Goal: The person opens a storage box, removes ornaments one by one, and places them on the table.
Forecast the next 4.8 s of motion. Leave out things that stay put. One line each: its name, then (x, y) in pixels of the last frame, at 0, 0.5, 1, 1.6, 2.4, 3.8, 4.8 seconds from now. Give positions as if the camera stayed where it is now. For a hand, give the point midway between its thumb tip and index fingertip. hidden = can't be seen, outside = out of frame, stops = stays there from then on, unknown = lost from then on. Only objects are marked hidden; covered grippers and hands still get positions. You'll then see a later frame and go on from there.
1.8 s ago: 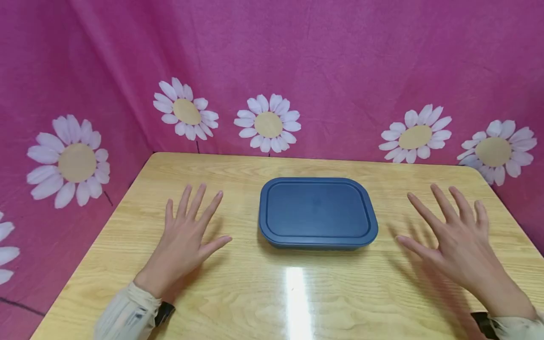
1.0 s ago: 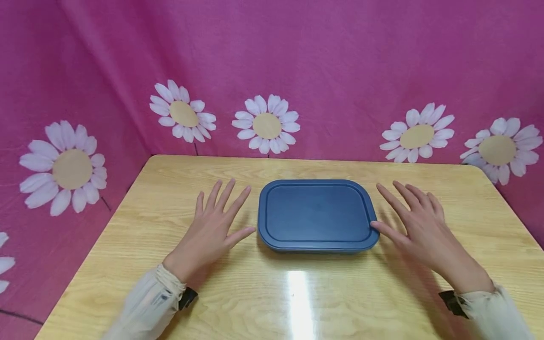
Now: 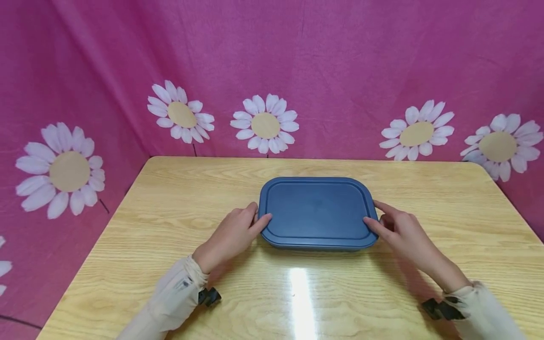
blue plastic box lid: (318, 211) (317, 208) (318, 206) (320, 219) (321, 272) (320, 284) (319, 284)
left hand: (269, 217) (268, 213) (266, 212) (263, 228) (258, 276) (267, 274) (280, 207)
right hand: (365, 209) (367, 206) (369, 203) (373, 219) (385, 264) (372, 268) (343, 210)

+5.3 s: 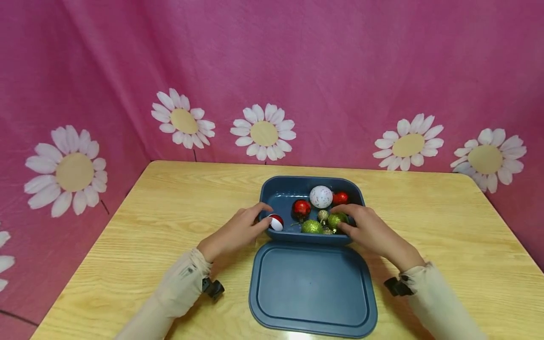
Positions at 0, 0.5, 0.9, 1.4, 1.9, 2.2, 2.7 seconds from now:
green glitter ball ornament: (337, 220) (338, 220) (337, 220) (338, 221) (352, 208) (364, 199) (388, 193)
right hand: (334, 216) (333, 216) (334, 215) (335, 216) (347, 206) (364, 194) (385, 189)

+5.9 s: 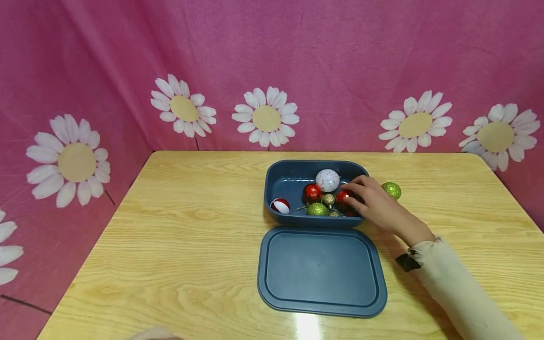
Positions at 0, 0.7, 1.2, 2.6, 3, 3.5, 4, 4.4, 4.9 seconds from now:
shiny red ball ornament: (344, 198) (345, 198) (346, 199) (411, 176) (411, 187) stops
right hand: (343, 193) (343, 194) (342, 195) (402, 173) (403, 182) (405, 175) (373, 174) (336, 177) (292, 203)

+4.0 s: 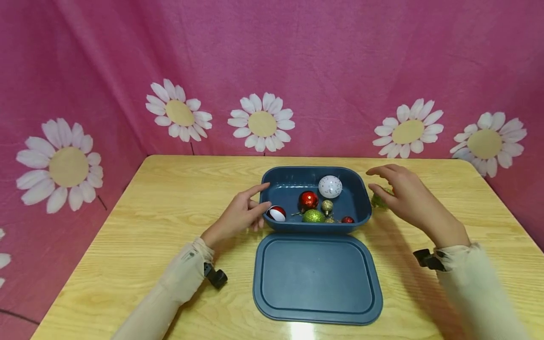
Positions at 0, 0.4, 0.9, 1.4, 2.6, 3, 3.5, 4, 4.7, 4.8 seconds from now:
green glitter ball ornament: (314, 217) (314, 217) hidden hidden (303, 202) (318, 202) (327, 205) (363, 191) (379, 206) (379, 206)
right hand: (367, 179) (331, 182) (288, 207) (286, 211) (295, 206) (312, 204) (320, 203) (356, 192) (373, 209) (374, 208)

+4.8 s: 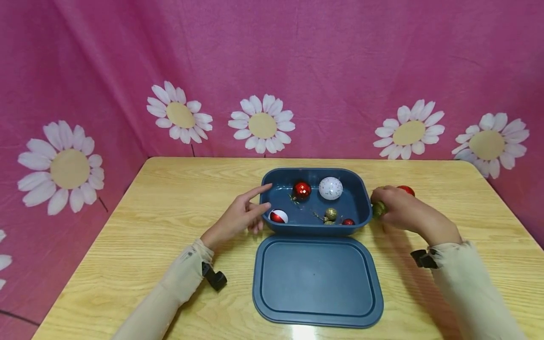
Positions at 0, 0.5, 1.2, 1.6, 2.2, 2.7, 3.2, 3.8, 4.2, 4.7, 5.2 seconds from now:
small gold ball ornament: (331, 214) (331, 214) (331, 214) (331, 212) (332, 208) (356, 192) (387, 189) (396, 198) hidden hidden hidden
white speckled ball ornament: (331, 188) (331, 188) (331, 188) (331, 188) (331, 188) (331, 188) (331, 188) (331, 188) (331, 188) (342, 196) (348, 198)
right hand: (375, 209) (369, 201) (326, 206) (325, 211) (327, 205) (348, 192) (380, 185) (390, 199) (377, 188) (340, 194) (342, 196)

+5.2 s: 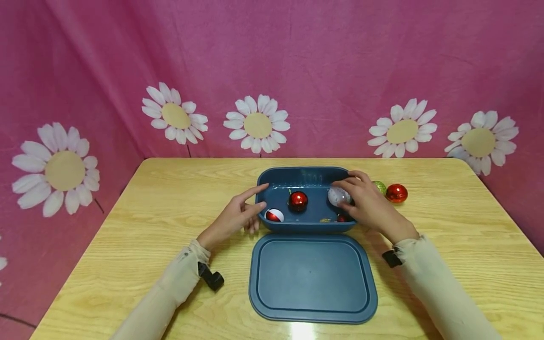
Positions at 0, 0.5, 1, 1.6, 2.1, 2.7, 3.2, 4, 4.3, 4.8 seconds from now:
white speckled ball ornament: (339, 195) (347, 200) (389, 183) (429, 190) (423, 195) stops
right hand: (337, 194) (344, 194) (386, 181) (423, 186) (417, 191) (409, 181) (339, 178) (296, 201) stops

